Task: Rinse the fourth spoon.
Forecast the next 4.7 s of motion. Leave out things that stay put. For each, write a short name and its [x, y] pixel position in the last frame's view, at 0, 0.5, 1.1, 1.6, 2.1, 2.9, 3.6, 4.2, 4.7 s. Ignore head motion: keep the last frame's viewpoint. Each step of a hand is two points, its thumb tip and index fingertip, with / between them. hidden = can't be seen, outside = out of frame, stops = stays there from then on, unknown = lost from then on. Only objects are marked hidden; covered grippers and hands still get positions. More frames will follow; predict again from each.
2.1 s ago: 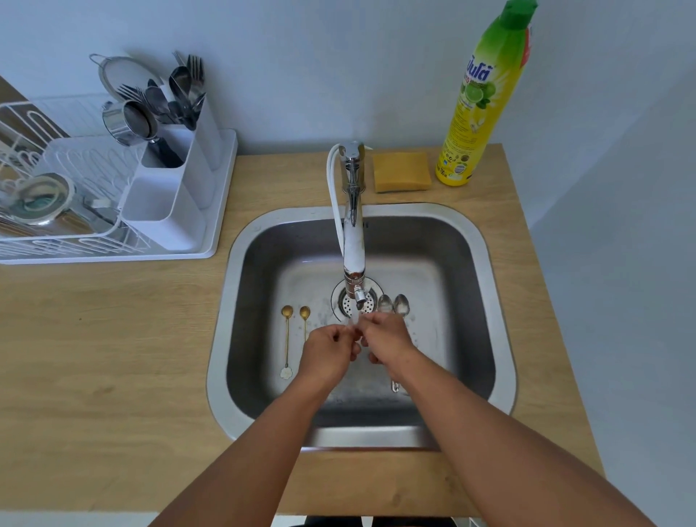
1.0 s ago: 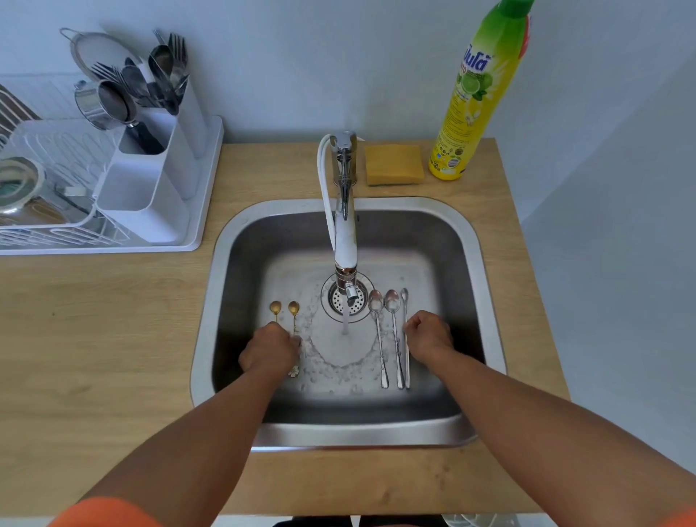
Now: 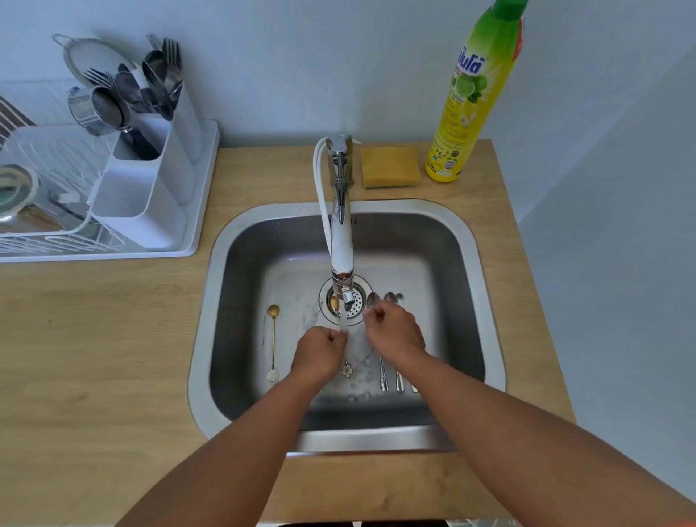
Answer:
gold spoon with flower handle: [340, 338] [362, 345] [365, 350] [358, 340] [356, 341] [366, 348] [356, 350] [346, 350] [343, 344]
left hand: [341, 332]/[336, 357] [343, 346]/[347, 354] [338, 317]/[345, 325] [344, 321]/[344, 322] [336, 315]/[347, 317] [345, 320]/[354, 313] [331, 309]/[345, 307] [337, 318]/[348, 319] [341, 323]/[350, 328]
right hand: [369, 309]/[370, 318] [350, 336]/[346, 343] [349, 330]/[349, 343] [351, 332]/[351, 345] [347, 336]/[345, 340] [353, 335]/[349, 340] [347, 331]/[344, 348] [347, 340]/[340, 354] [355, 318]/[351, 326]

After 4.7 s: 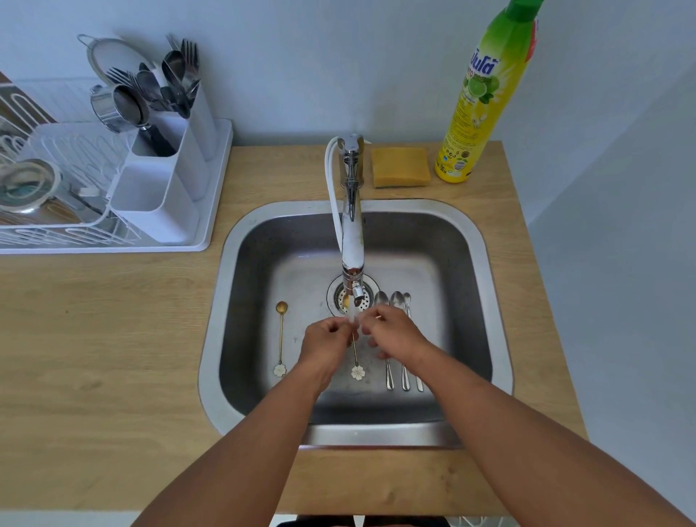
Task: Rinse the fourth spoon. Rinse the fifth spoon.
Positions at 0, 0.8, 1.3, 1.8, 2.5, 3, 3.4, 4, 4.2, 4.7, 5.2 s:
gold spoon with flower handle: [353, 337] [411, 315] [418, 335] stops
gold spoon with flower handle: [281, 339] [281, 339] [284, 334] [309, 339] [358, 346] [366, 346] [362, 336] [365, 339] [368, 338] [366, 343] [370, 351]
left hand: [349, 320]/[357, 325] [312, 339]/[311, 345] [292, 340]/[281, 348] [314, 339]/[307, 350] [338, 333]/[345, 343] [344, 319]/[355, 322] [350, 318]/[354, 313] [341, 317]/[352, 311] [353, 320]/[357, 314] [335, 310]/[347, 315] [343, 307]/[354, 319]
right hand: [363, 315]/[359, 323] [416, 306]/[412, 314] [432, 323]/[425, 321] [408, 305]/[415, 303] [352, 334]/[351, 342] [356, 332]/[358, 342] [357, 324]/[355, 335] [354, 326]/[350, 333] [357, 327]/[351, 334] [353, 330]/[346, 334] [355, 336]/[351, 341]

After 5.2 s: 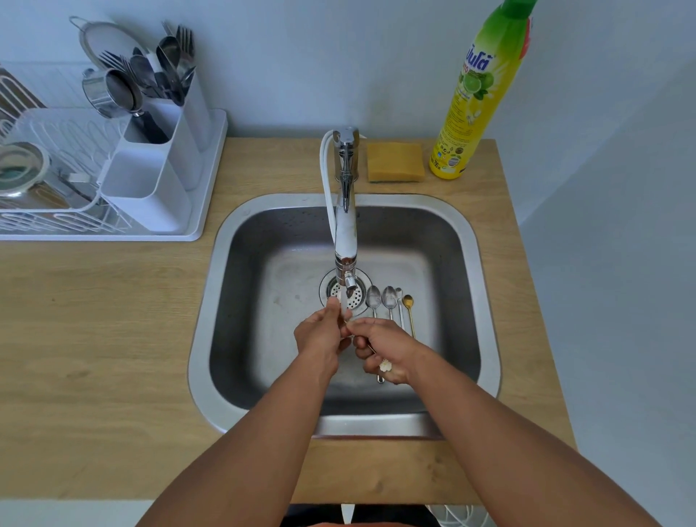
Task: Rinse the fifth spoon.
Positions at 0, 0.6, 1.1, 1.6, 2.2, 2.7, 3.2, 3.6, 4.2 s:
gold spoon with flower handle: [361, 338] [360, 335] [356, 328] [364, 333] [354, 331] [338, 313] [342, 322] [349, 317] [378, 306]
left hand: [336, 300]/[346, 312] [336, 294]/[343, 304] [338, 297]/[347, 305] [347, 305]/[353, 303] [334, 299]/[339, 299] [331, 289]/[340, 289] [343, 310]/[352, 317] [344, 326]/[344, 339] [355, 332]/[354, 345]
right hand: [347, 329]/[343, 334] [346, 321]/[340, 327] [349, 320]/[352, 330] [350, 322]/[353, 328] [348, 322]/[347, 330] [344, 323]/[342, 334] [354, 302]/[356, 314] [350, 307]/[350, 310] [385, 289]/[379, 299]

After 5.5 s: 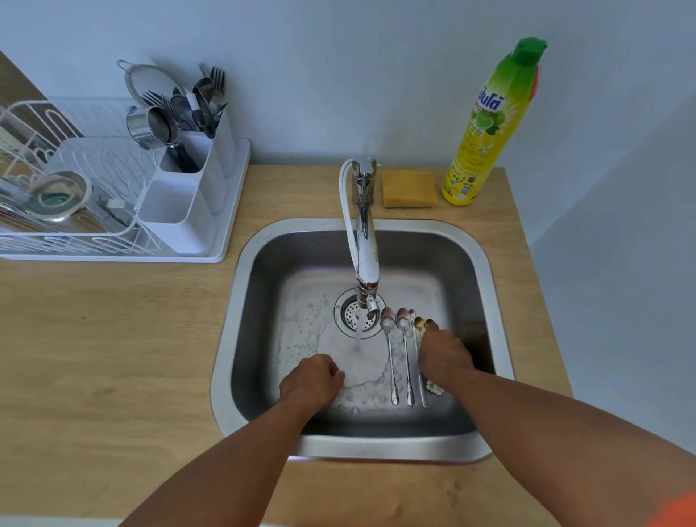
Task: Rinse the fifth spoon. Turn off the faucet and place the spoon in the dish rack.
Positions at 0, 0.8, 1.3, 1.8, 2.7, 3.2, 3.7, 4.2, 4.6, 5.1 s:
long silver spoon: [390, 355] [390, 355] [390, 355] [390, 355] [390, 355] [390, 355] [392, 355] [382, 366] [332, 355] [208, 207]
long silver spoon: [407, 356] [407, 356] [407, 356] [407, 356] [407, 356] [407, 356] [412, 370] [411, 353] [361, 364] [312, 352]
left hand: [339, 368]/[336, 371] [347, 362]/[344, 353] [345, 368]/[342, 360] [345, 370]/[341, 363] [370, 368]/[365, 365] [379, 361]/[373, 364] [396, 347]/[378, 358] [386, 357]/[375, 366] [330, 353]/[326, 347] [220, 222]/[220, 212]
right hand: [433, 351]/[431, 334] [406, 179]/[408, 177] [389, 179]/[363, 152] [393, 221]/[379, 168] [412, 349]/[420, 353] [409, 365]/[412, 365] [394, 372]/[407, 377] [402, 357]/[410, 365] [362, 367]/[364, 374] [315, 356]/[320, 365]

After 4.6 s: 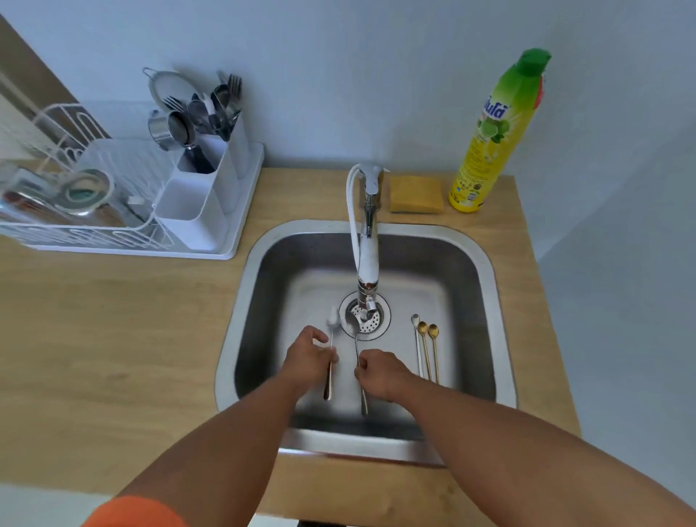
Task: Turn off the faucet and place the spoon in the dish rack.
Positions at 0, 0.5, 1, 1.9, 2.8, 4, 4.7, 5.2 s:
slim silver spoon with tiny bowl: [419, 353] [419, 353] [419, 353] [419, 353] [419, 353] [401, 366] [295, 332] [124, 122]
gold spoon with flower handle: [426, 355] [426, 355] [426, 355] [426, 355] [426, 355] [428, 355] [409, 379] [305, 330]
long silver spoon: [331, 354] [217, 206] [167, 197] [143, 217] stops
long silver spoon: [359, 364] [311, 350] [261, 256] [160, 183] [168, 220] stops
left hand: [329, 353]/[325, 347] [226, 220]/[226, 211] [172, 201]/[177, 212] [252, 316]/[255, 310] [338, 373]/[336, 374] [405, 360]/[396, 363] [298, 334]/[292, 341] [140, 132]/[131, 132]
right hand: [360, 368]/[362, 374] [315, 355]/[319, 364] [265, 268]/[271, 278] [180, 188]/[186, 203] [366, 355]/[358, 353] [429, 352]/[430, 346] [412, 370]/[408, 371] [304, 330]/[312, 329]

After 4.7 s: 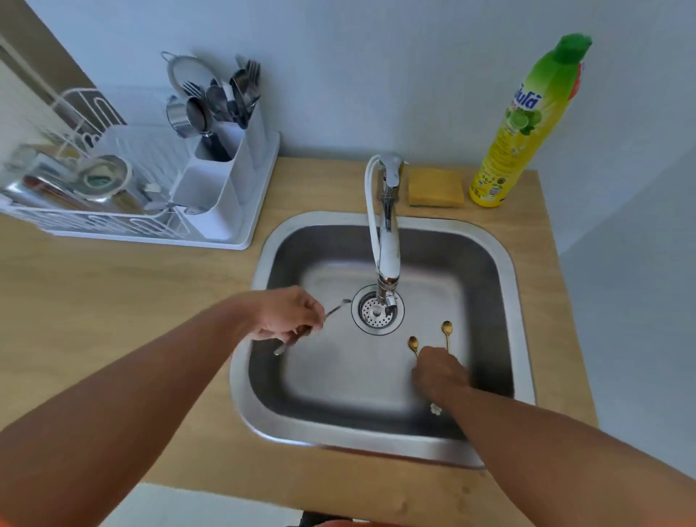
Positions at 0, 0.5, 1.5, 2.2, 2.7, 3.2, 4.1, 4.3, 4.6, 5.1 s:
slim silver spoon with tiny bowl: [312, 325] [140, 105] hidden [212, 169] stops
gold spoon with flower handle: [424, 376] [317, 324] [174, 146] hidden hidden hidden hidden hidden hidden hidden
gold spoon with flower handle: [447, 346] [447, 346] [447, 346] [447, 346] [447, 346] [445, 354] [198, 168] [156, 94] [180, 158] [184, 190]
left hand: [314, 327]/[309, 333] [162, 117]/[153, 117] [142, 178]/[142, 187] [212, 269]/[216, 270] [306, 301]/[309, 299] [266, 310]/[257, 274] [263, 310]/[251, 272] [264, 312]/[250, 270] [261, 311]/[249, 269] [258, 311]/[248, 269]
right hand: [426, 367]/[422, 367] [320, 323]/[328, 322] [185, 143]/[188, 146] [252, 224]/[246, 230] [390, 350]/[387, 351] [448, 371]/[453, 366] [200, 193]/[209, 200] [164, 122]/[176, 126] [191, 173]/[192, 180] [199, 175]/[207, 199]

